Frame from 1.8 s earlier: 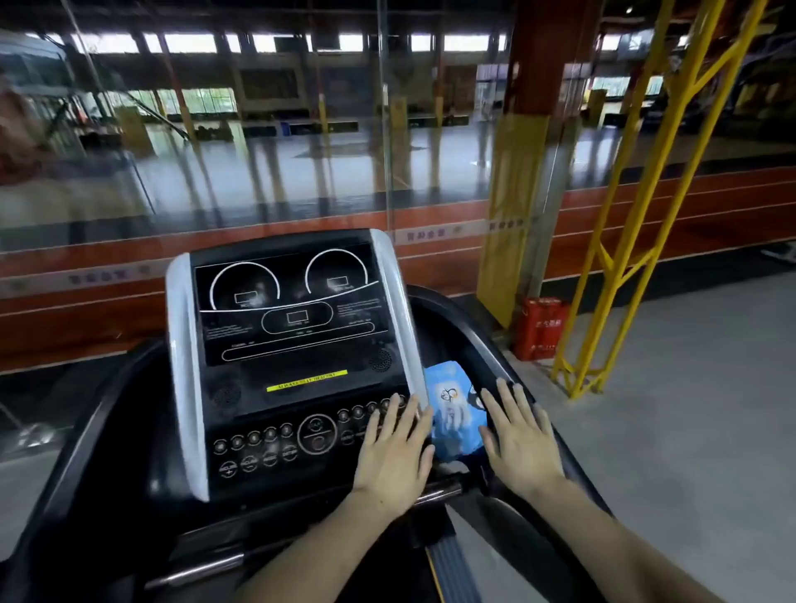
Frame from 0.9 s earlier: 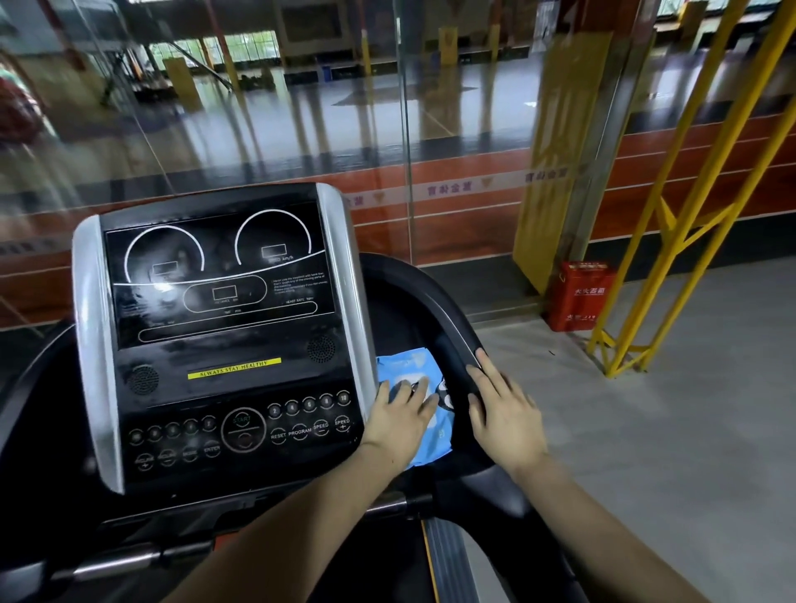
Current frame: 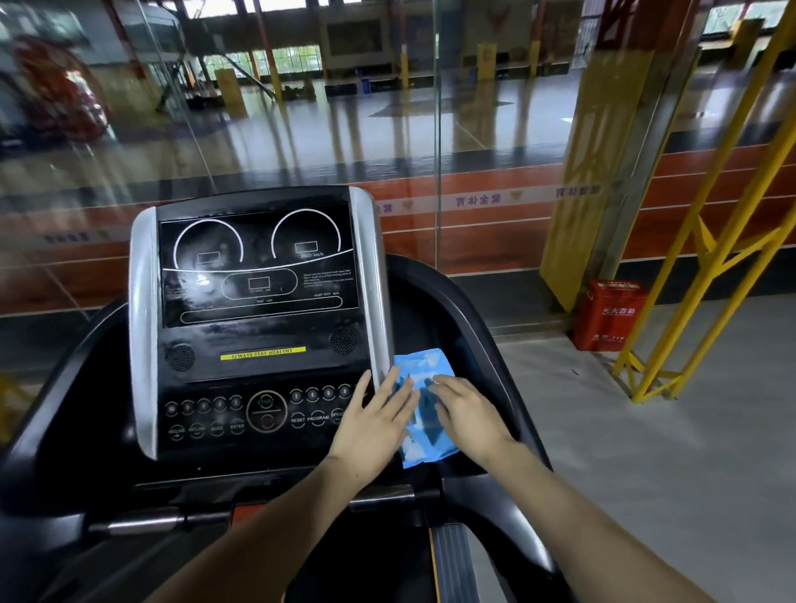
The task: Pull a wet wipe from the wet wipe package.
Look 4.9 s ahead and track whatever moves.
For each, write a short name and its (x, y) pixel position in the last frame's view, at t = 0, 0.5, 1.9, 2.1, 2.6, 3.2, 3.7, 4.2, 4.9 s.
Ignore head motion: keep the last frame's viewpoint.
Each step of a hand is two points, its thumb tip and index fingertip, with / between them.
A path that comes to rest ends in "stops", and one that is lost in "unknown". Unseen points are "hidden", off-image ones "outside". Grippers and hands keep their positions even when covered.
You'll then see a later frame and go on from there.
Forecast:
white wet wipe: hidden hidden hidden hidden hidden hidden hidden (433, 398) (461, 380)
right hand: (440, 404)/(431, 386) (430, 389)/(428, 394) (441, 396)/(438, 404) (436, 397)/(436, 400) (425, 399)/(432, 398) (427, 402)/(432, 411) (430, 395)/(432, 407) (443, 389)/(442, 395) (471, 315)/(471, 324)

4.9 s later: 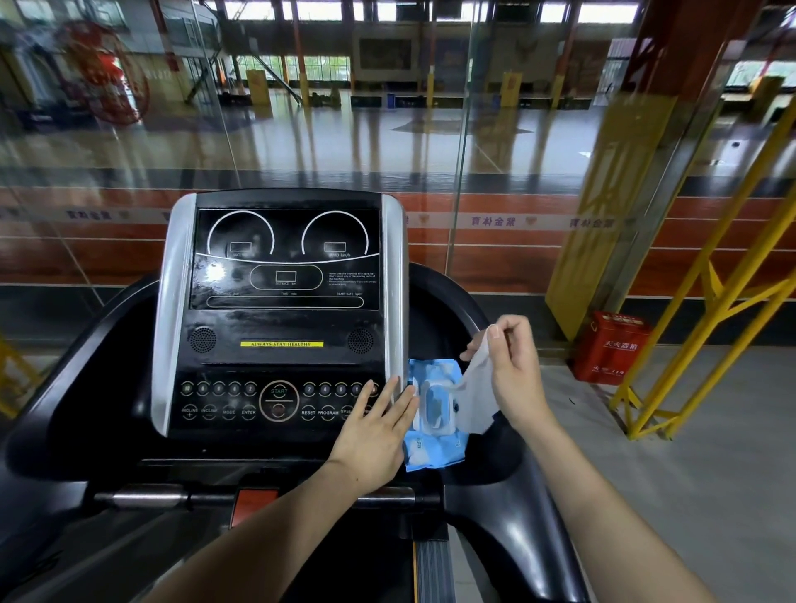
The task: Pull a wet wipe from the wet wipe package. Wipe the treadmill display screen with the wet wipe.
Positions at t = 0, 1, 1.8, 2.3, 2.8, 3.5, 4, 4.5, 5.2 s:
blue wet wipe package: (435, 414) (433, 413) (440, 412) (425, 394) stops
white wet wipe: (478, 388) hidden (484, 413) (453, 368) (382, 340) (271, 310) (245, 290) (229, 288) (219, 258)
left hand: (402, 437)/(413, 390) (405, 437)/(415, 389) (422, 439)/(438, 402) (428, 380)/(426, 364) (385, 337)/(379, 320) (271, 285)/(275, 288) (222, 268)/(227, 257) (209, 258)/(203, 267) (192, 266)/(212, 247)
right hand: (492, 327)/(492, 335) (437, 387)/(453, 376) (484, 384)/(468, 374) (455, 341)/(455, 342) (390, 290)/(388, 290) (283, 305)/(283, 295) (271, 265)/(264, 267) (252, 266)/(254, 278) (233, 249)/(231, 245)

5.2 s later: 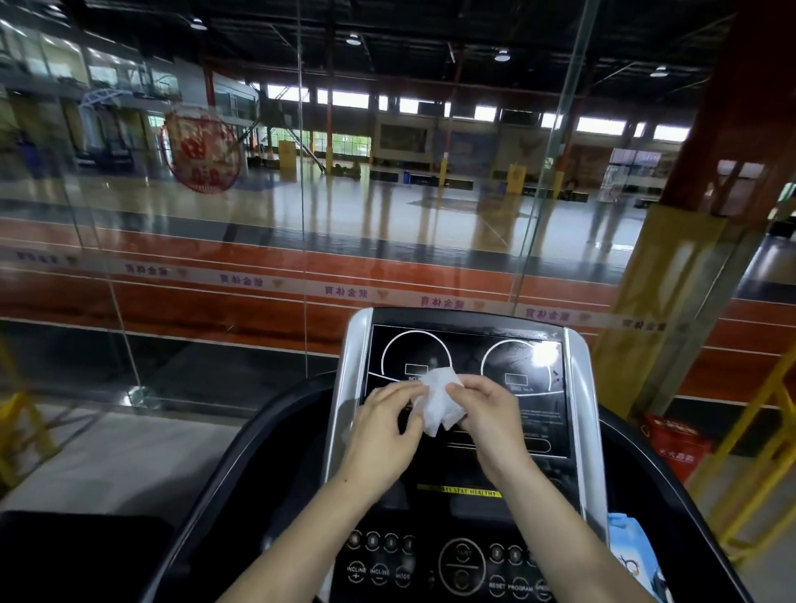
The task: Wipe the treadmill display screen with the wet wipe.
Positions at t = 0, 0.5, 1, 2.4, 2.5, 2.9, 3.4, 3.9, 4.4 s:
white wet wipe: (438, 398) (394, 339) (391, 332) (536, 353) (509, 349) (554, 351) (551, 357) (496, 364) (414, 359)
left hand: (415, 408)/(428, 384) (353, 382)/(357, 348) (353, 366)/(353, 332) (410, 374)/(411, 337) (417, 372)/(416, 334) (444, 364)/(445, 329) (449, 367)/(446, 331) (389, 383)/(383, 348) (356, 395)/(353, 356)
right hand: (450, 388)/(447, 383) (394, 361)/(385, 356) (370, 369)/(371, 332) (504, 367)/(520, 342) (476, 363)/(484, 340) (526, 373)/(544, 345) (525, 380)/(542, 354) (465, 390)/(479, 358) (401, 395)/(399, 361)

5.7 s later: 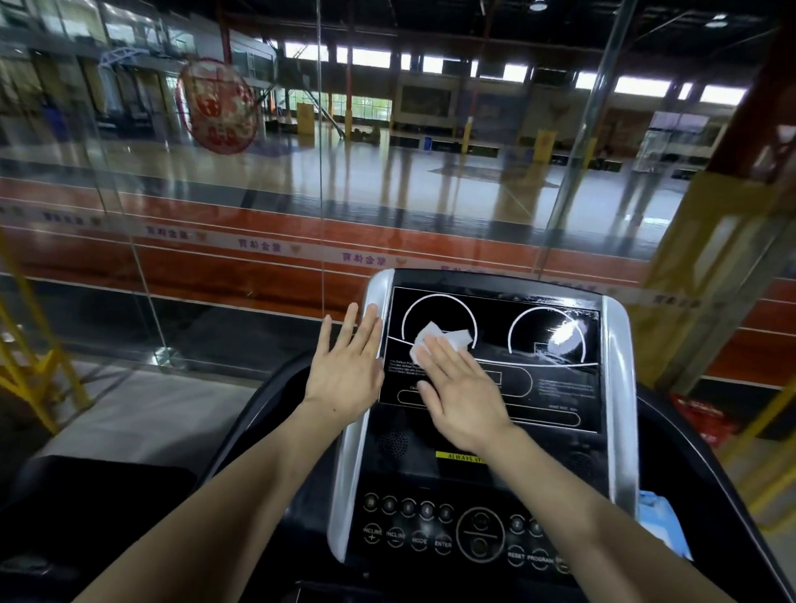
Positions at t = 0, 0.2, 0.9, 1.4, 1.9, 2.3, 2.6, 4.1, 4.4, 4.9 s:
white wet wipe: (438, 343) (523, 348) (531, 348) (500, 321) (581, 373) (584, 342) (585, 384) (509, 382) (445, 371) (404, 383)
left hand: (382, 358)/(377, 316) (394, 360)/(390, 321) (420, 364)/(419, 326) (412, 362)/(414, 324) (443, 371)/(446, 332) (483, 378)/(488, 338) (484, 382)/(487, 342) (404, 392)/(406, 353) (378, 393)/(376, 355) (357, 398)/(363, 355)
right hand: (425, 381)/(425, 344) (494, 379)/(508, 345) (501, 369)/(513, 342) (472, 347)/(479, 320) (549, 396)/(566, 365) (549, 356)/(575, 333) (552, 400)/(575, 373) (487, 415)/(492, 376) (427, 412)/(432, 374) (398, 430)/(388, 391)

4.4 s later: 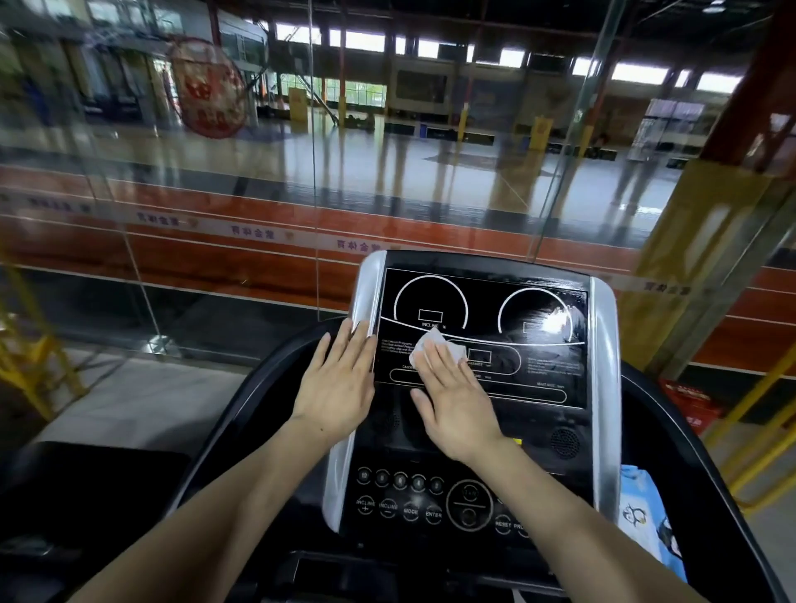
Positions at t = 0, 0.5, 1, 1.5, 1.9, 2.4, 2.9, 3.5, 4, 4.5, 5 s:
white wet wipe: (435, 349) (395, 362) (393, 360) (407, 361) (429, 331) (443, 347) (460, 343) (501, 372) (448, 348) (533, 360) (564, 386)
left hand: (369, 371)/(368, 335) (350, 376)/(355, 334) (347, 380)/(353, 334) (349, 383)/(357, 334) (370, 384)/(374, 338) (383, 383)/(383, 339) (393, 381)/(394, 338) (406, 380)/(409, 339) (392, 381)/(394, 340) (427, 383)/(432, 340) (455, 384)/(461, 342)
right hand: (418, 389)/(422, 353) (389, 406)/(380, 370) (386, 399)/(376, 367) (402, 402)/(391, 368) (419, 373)/(414, 342) (433, 388)/(430, 354) (439, 375)/(446, 339) (478, 406)/(487, 369) (424, 373)/(432, 336) (498, 373)/(511, 341) (531, 402)/(559, 371)

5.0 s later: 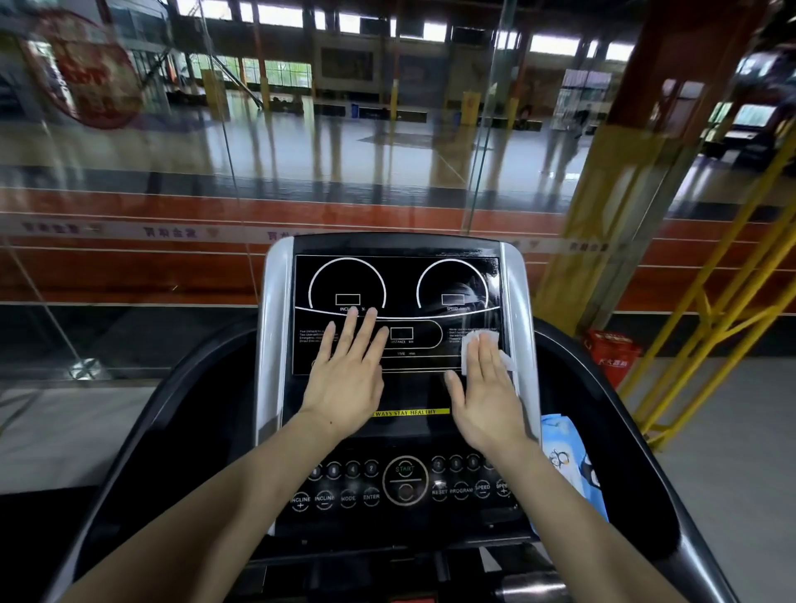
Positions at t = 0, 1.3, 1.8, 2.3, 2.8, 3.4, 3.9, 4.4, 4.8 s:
white wet wipe: (483, 352) (477, 276) (483, 270) (484, 352) (490, 357) (479, 354) (361, 360) (363, 352) (326, 279)
left hand: (378, 365)/(381, 323) (383, 356)/(385, 314) (380, 350)/(382, 309) (372, 362)/(375, 324) (374, 378)/(378, 337) (350, 389)/(352, 345) (303, 394)/(302, 350) (287, 391)/(280, 348) (268, 398)/(268, 348)
right hand: (453, 372)/(479, 338) (449, 296)/(472, 263) (452, 291)/(477, 264) (456, 378)/(479, 342) (461, 382)/(483, 345) (452, 379)/(477, 342) (339, 396)/(351, 352) (339, 384)/(352, 342) (312, 310)/(314, 273)

